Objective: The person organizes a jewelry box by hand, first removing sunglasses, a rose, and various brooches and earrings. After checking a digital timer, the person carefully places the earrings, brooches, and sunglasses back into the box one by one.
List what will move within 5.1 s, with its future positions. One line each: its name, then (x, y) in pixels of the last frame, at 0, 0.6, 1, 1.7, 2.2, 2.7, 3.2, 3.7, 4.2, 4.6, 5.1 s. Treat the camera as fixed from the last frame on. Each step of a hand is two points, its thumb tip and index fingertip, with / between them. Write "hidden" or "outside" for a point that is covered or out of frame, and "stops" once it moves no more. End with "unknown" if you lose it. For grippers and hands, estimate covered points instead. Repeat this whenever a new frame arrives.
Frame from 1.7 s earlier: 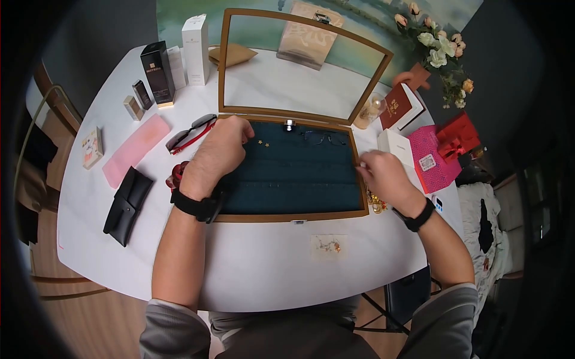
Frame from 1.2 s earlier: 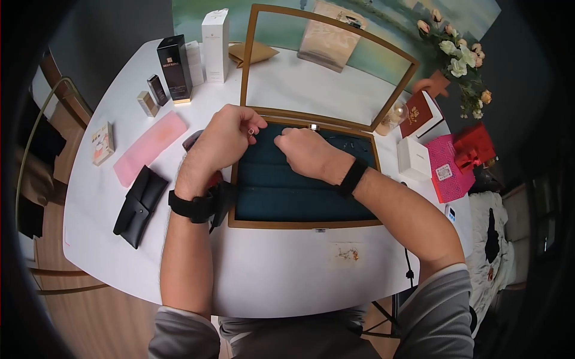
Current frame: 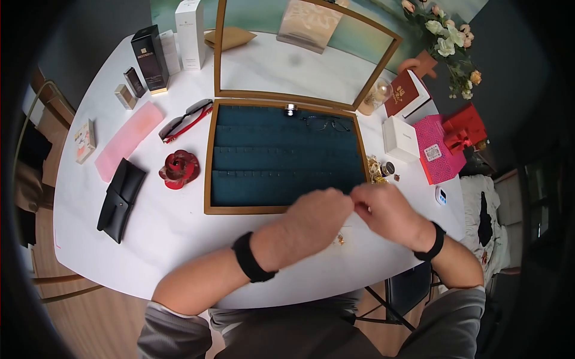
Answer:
thin dark-framed eyeglasses: (326, 124) (326, 124) (326, 124) (326, 124) (326, 124) (326, 124) (326, 124) (321, 120) (348, 120) (344, 137) (344, 124)
round silver brooch: (290, 109) (290, 109) (287, 112) (309, 130) (368, 191) (403, 165) hidden hidden hidden (407, 167) (407, 167)
left hand: (330, 214)/(337, 215) (328, 214)/(334, 212) (279, 148)/(281, 139) (310, 146)/(313, 121) (345, 210)/(349, 190) (317, 208)/(316, 205) (316, 206)/(317, 205) (309, 204)/(315, 205) (315, 140)/(310, 119) (330, 125)/(327, 117) (308, 107)/(303, 98)
right hand: (355, 206)/(353, 205) (352, 166)/(349, 161) (293, 115)/(293, 111) (352, 140)/(355, 117) (368, 194)/(374, 183) (402, 173)/(402, 167) (394, 151)/(393, 139) (328, 121)/(328, 117) (347, 127)/(351, 123) (356, 157)/(364, 146) (363, 168)/(384, 119)

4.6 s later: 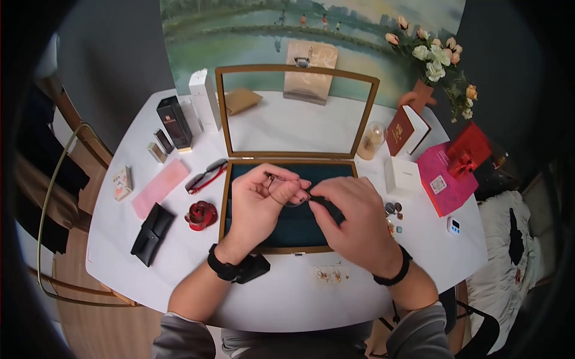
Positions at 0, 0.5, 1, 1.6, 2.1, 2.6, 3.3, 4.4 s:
thin dark-framed eyeglasses: (301, 192) (298, 183) (303, 186) (292, 213) (307, 203) (314, 200) (313, 200) (336, 167)
left hand: (294, 183)/(295, 176) (274, 172)/(273, 165) (279, 174)/(277, 166) (288, 188)/(298, 177) (293, 191)/(301, 183) (293, 189)/(297, 183) (289, 189)/(297, 175) (283, 178)/(277, 167)
right hand: (316, 206)/(319, 197) (323, 215)/(333, 173) (337, 201)/(342, 173) (320, 217)/(323, 179) (323, 208)/(328, 204) (330, 207)/(335, 202) (330, 205)/(336, 203) (387, 169)/(384, 164)

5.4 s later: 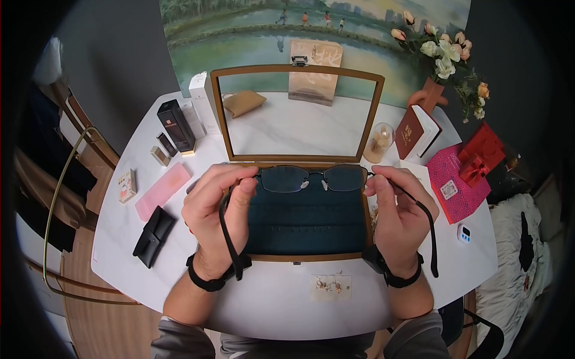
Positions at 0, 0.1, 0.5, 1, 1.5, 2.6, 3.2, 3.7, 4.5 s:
thin dark-framed eyeglasses: (315, 178) (316, 179) (318, 185) (325, 183) (401, 157) (448, 155) (352, 174) (329, 183) (326, 174)
left hand: (252, 178)/(251, 169) (252, 179)/(251, 169) (252, 184)/(251, 176) (254, 194)/(251, 179) (314, 144)/(316, 120) (397, 137)/(384, 105) (295, 164)/(293, 153) (281, 167)/(280, 151) (273, 170)/(289, 155)
right hand: (376, 178)/(374, 168) (376, 179)/(374, 168) (380, 181)/(378, 167) (391, 183)/(390, 168) (452, 174)/(451, 158) (489, 177)/(487, 161) (407, 166)/(407, 153) (378, 169)/(377, 156) (375, 177)/(369, 165)

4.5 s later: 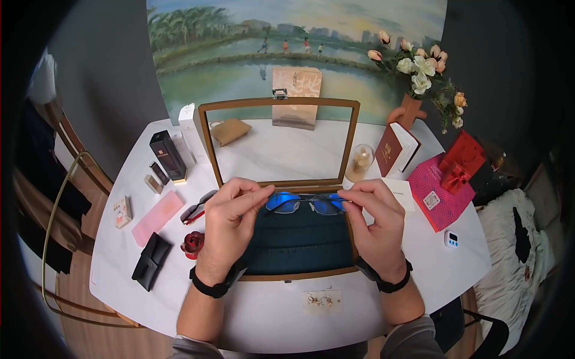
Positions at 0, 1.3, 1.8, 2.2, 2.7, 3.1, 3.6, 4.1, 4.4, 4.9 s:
thin dark-framed eyeglasses: (305, 201) (307, 199) (307, 193) (306, 195) (308, 186) (309, 180) (306, 184) stops
left hand: (259, 199)/(272, 186) (253, 196)/(267, 180) (257, 194)/(261, 172) (263, 195)/(268, 188) (257, 191)/(258, 186) (253, 193)/(255, 195) (253, 194)/(252, 201) (249, 194)/(251, 204) stops
right hand: (350, 200)/(343, 191) (354, 198)/(350, 180) (355, 192)/(352, 171) (348, 192)/(348, 186) (356, 187)/(358, 183) (359, 186)/(361, 183) (357, 194)/(362, 194) stops

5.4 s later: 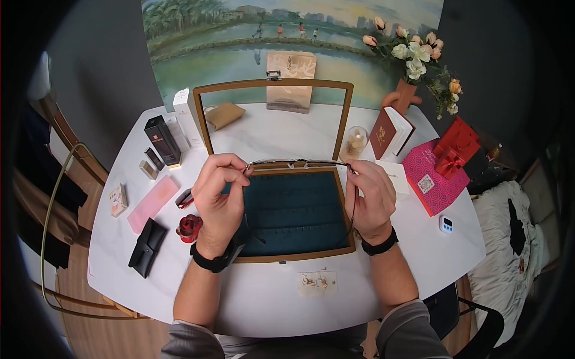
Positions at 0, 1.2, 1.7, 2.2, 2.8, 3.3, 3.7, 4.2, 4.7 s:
thin dark-framed eyeglasses: (298, 162) (290, 235) (285, 234) (272, 216) (294, 218) (299, 220) (300, 220) (300, 211) (269, 192)
left hand: (242, 171)/(241, 180) (302, 218)/(303, 195) (292, 203)/(291, 195) (285, 200)/(282, 194) (298, 217)/(291, 213) (302, 220)/(293, 215) (298, 217)/(291, 215) (299, 212)/(291, 206) (277, 198)/(281, 165)
right hand: (347, 173)/(352, 174) (300, 214)/(300, 208) (310, 207)/(309, 195) (327, 196)/(322, 189) (316, 216)/(318, 210) (315, 217)/(318, 212) (314, 217)/(317, 212) (314, 212)/(315, 204) (330, 194)/(326, 186)

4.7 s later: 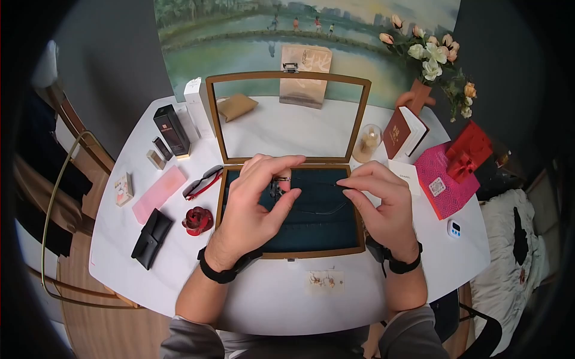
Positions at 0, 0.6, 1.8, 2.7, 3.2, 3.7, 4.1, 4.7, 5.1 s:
thin dark-framed eyeglasses: (284, 187) (280, 179) (284, 213) (269, 189) (287, 202) (301, 189) (298, 193) (313, 184) (307, 200)
left hand: (291, 194)/(299, 159) (282, 180)/(281, 167) (285, 181)/(280, 176) (236, 149)/(234, 153) (266, 162)/(262, 166) (282, 181)/(282, 177) (281, 185)/(282, 183) (300, 199)/(303, 148) (302, 206)/(309, 187)
right hand: (347, 192)/(344, 183) (346, 194)/(342, 185) (350, 186)/(348, 176) (297, 213)/(310, 179) (293, 221)/(298, 194) (319, 199)/(320, 182) (315, 200)/(317, 181) (322, 198)/(322, 181) (313, 207)/(313, 196)

